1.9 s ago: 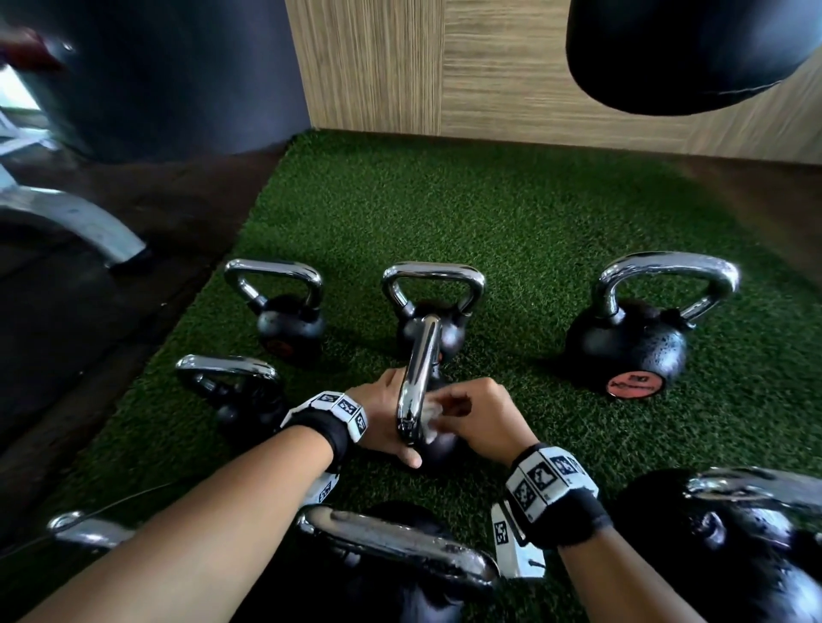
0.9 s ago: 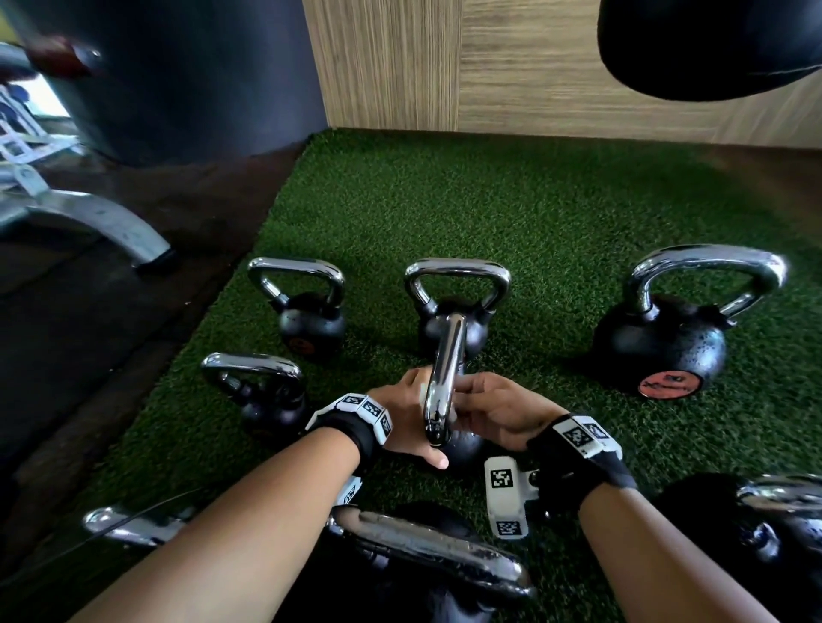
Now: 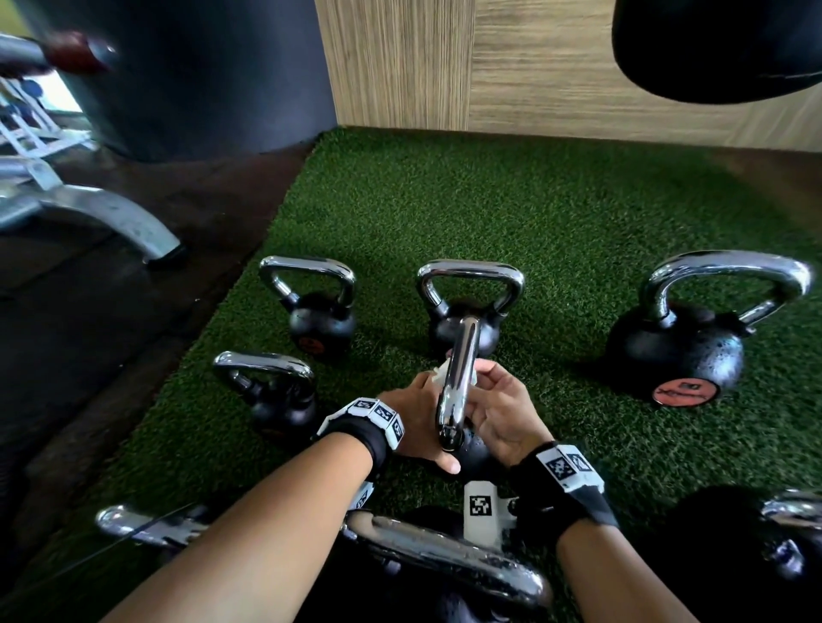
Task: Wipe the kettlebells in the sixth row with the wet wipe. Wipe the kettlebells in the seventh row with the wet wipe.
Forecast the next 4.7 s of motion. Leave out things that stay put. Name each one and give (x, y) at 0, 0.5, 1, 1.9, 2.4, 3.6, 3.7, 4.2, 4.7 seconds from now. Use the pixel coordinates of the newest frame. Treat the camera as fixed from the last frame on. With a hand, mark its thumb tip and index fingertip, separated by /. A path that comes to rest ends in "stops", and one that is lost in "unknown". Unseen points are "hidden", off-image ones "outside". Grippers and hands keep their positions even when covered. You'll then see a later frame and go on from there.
white wet wipe: (441, 374) (480, 347) (479, 343) hidden hidden hidden (528, 377) (491, 563) (451, 584)
black kettlebell with chrome handle: (461, 409) (465, 405) (464, 405) (464, 410) (457, 407) (455, 424) (454, 432) stops
left hand: (457, 469)/(455, 387) (456, 470)/(447, 388) (457, 470)/(456, 384) (437, 471)/(449, 372) (472, 344)/(485, 340) (385, 376)/(390, 352) (344, 406)/(368, 393) outside/(395, 513) outside/(417, 516)
right hand: (454, 383)/(461, 365) (470, 350)/(484, 341) (478, 338)/(483, 348) (416, 422)/(444, 411) (428, 430)/(459, 414) (534, 386)/(520, 379) (534, 379)/(524, 362) (485, 573)/(475, 551) (452, 579)/(439, 569)

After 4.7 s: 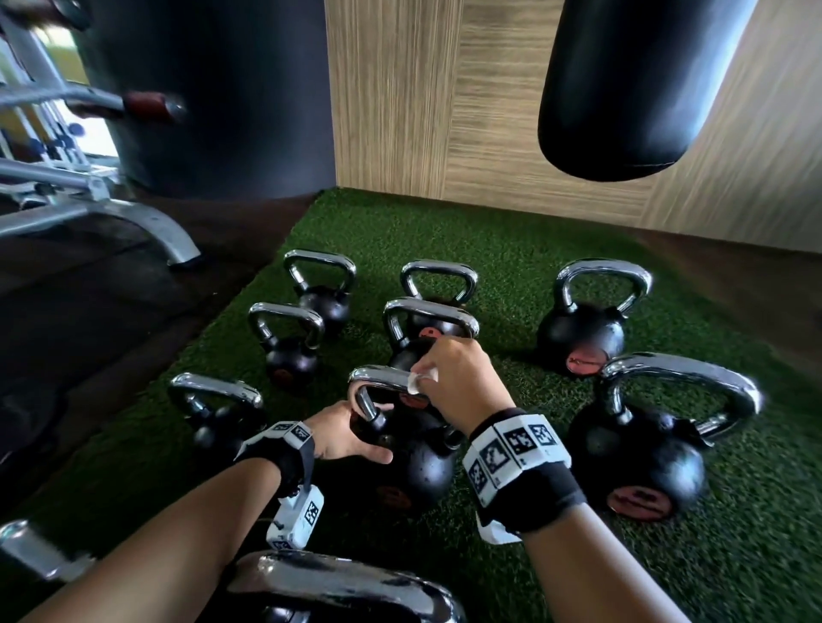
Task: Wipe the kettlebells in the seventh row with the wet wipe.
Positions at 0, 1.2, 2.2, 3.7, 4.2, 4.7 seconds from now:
white wet wipe: (420, 380) (485, 428) (465, 337) (365, 365) (348, 410) (357, 416)
left hand: (396, 459)/(395, 408) (392, 462)/(395, 411) (406, 303)/(418, 302) (362, 367)/(374, 354) (348, 410)/(350, 412) (367, 410)/(365, 412)
right hand: (420, 376)/(414, 373) (483, 429)/(487, 405) (465, 344)/(483, 314) (428, 451)/(440, 430) (428, 452)/(441, 424) (435, 468)/(446, 445)

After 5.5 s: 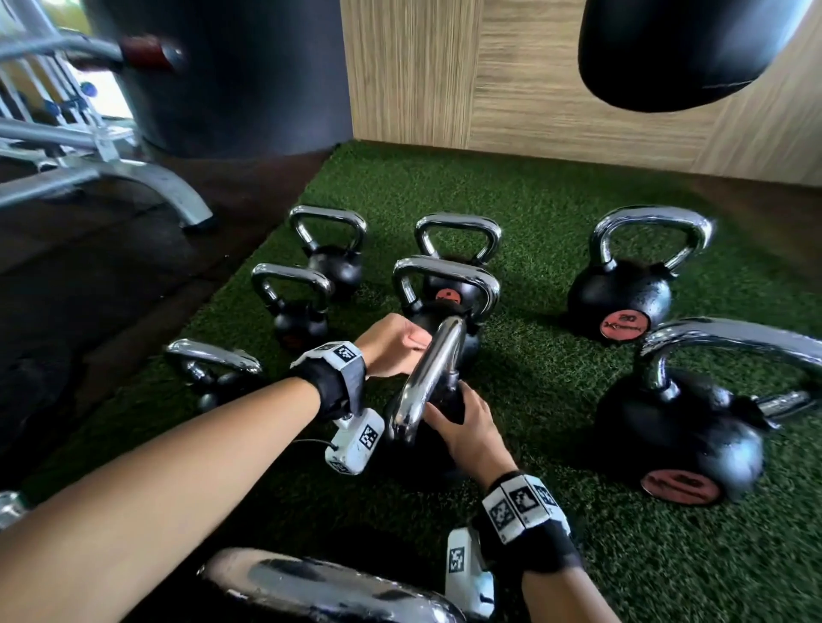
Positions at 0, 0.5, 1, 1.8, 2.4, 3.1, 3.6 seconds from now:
white wet wipe: (412, 346) (444, 321) (414, 366) (388, 432) (385, 423) (423, 332) (467, 374)
left hand: (413, 354)/(422, 368) (433, 327)/(446, 309) (410, 362)/(421, 352) (381, 438)/(396, 417) (389, 426)/(397, 408) (404, 360)/(410, 323) (389, 475)/(434, 396)
right hand: (419, 403)/(459, 381) (424, 405)/(461, 381) (424, 406)/(460, 381) (426, 408)/(460, 382) (446, 393)/(473, 367) (416, 348)/(422, 325) (465, 373)/(470, 364)

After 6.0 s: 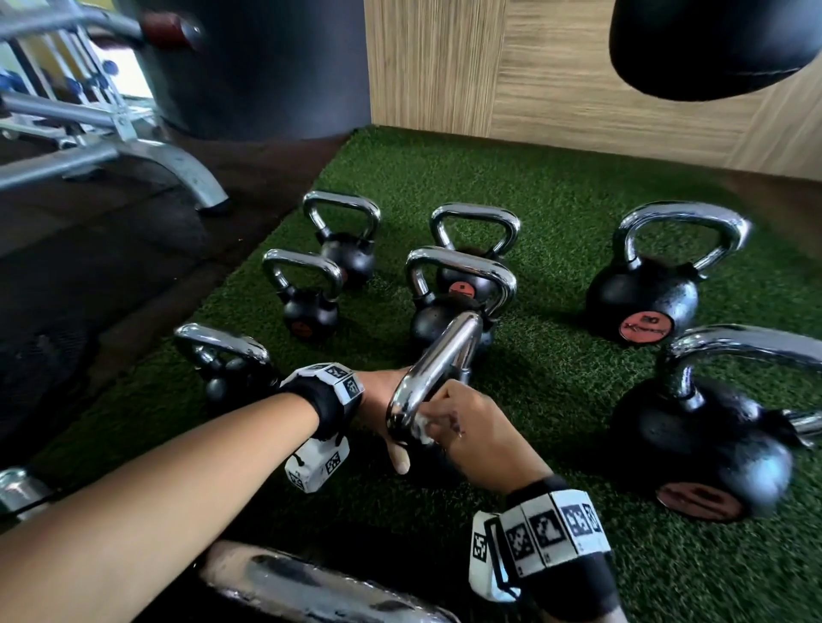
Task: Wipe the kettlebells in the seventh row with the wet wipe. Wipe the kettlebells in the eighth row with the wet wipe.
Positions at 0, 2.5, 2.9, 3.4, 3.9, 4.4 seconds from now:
white wet wipe: (423, 426) (469, 355) (481, 368) (498, 387) (516, 413) (343, 528)
black kettlebell with chrome handle: (434, 401) (435, 402) (440, 409) (422, 417) (414, 410) (414, 410)
black kettlebell with chrome handle: (327, 593) (327, 593) (327, 593) (327, 593) (327, 593) outside
left hand: (409, 470)/(449, 431) (383, 429)/(402, 391) (442, 421)/(417, 383) (368, 382)/(393, 352) (334, 345)/(392, 301) outside/(317, 565)
right hand: (428, 423)/(419, 422) (442, 353)/(472, 365) (476, 349)/(468, 303) (479, 393)/(491, 367) (491, 419)/(497, 383) (325, 561)/(331, 483)

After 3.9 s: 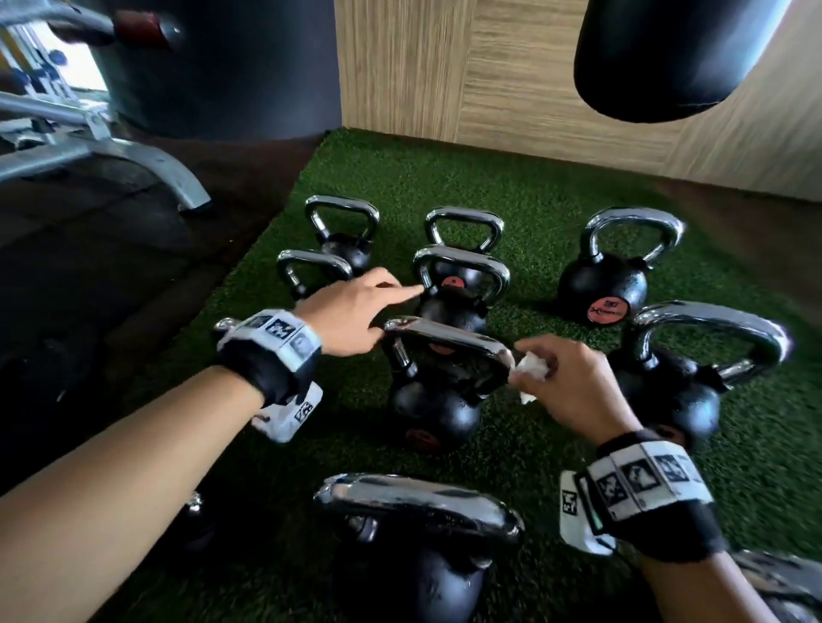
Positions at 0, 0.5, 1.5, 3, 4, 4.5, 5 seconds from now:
white wet wipe: (530, 374) (459, 435) (457, 499) (524, 539) (490, 496) (431, 489) (400, 488)
black kettlebell with chrome handle: (415, 552) (387, 565) (409, 564) (419, 556) outside (426, 569) (421, 557)
left hand: (375, 329)/(423, 291) (355, 610)/(379, 508) (376, 524)/(364, 503) (380, 528)/(367, 506) (463, 462)/(476, 442) (410, 485)/(412, 445) (377, 501)/(382, 478)
right hand: (511, 379)/(514, 352) (446, 459)/(444, 409) (447, 506)/(442, 487) (525, 538)/(516, 512) (471, 500)/(531, 483) (487, 586)/(508, 524) (449, 550)/(478, 530)

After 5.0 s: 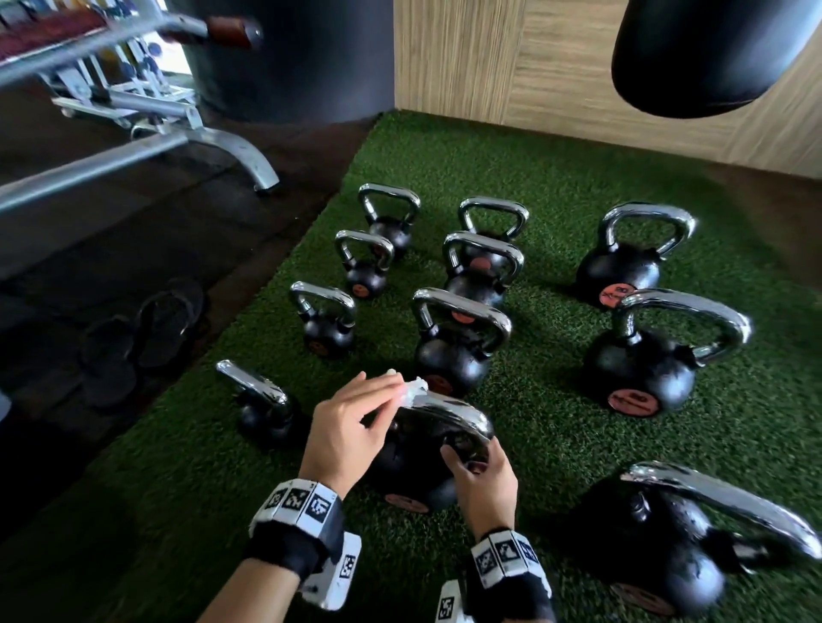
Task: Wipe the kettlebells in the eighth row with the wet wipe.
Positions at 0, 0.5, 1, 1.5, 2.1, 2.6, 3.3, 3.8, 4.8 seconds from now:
white wet wipe: (411, 392) (357, 394) (359, 417) (392, 381) (409, 364) (424, 350) (403, 385) (379, 454) (412, 324)
black kettlebell with chrome handle: (426, 452) (420, 447) (420, 448) (422, 442) (409, 437) (411, 434) (410, 436) (412, 438) (421, 427)
left hand: (396, 398)/(400, 384) (348, 402)/(349, 392) (365, 426)/(368, 414) (397, 388)/(390, 386) (408, 384)/(411, 385) (417, 358)/(422, 348) (402, 392)/(402, 381) (381, 465)/(385, 449) (411, 326)/(403, 322)
right hand: (445, 448)/(468, 441) (447, 448)/(469, 443) (442, 455)/(467, 444) (463, 495)/(446, 475) (404, 438)/(440, 402) (407, 439)/(440, 402) (404, 439)/(438, 406) (405, 440)/(438, 405) (411, 335)/(420, 309)

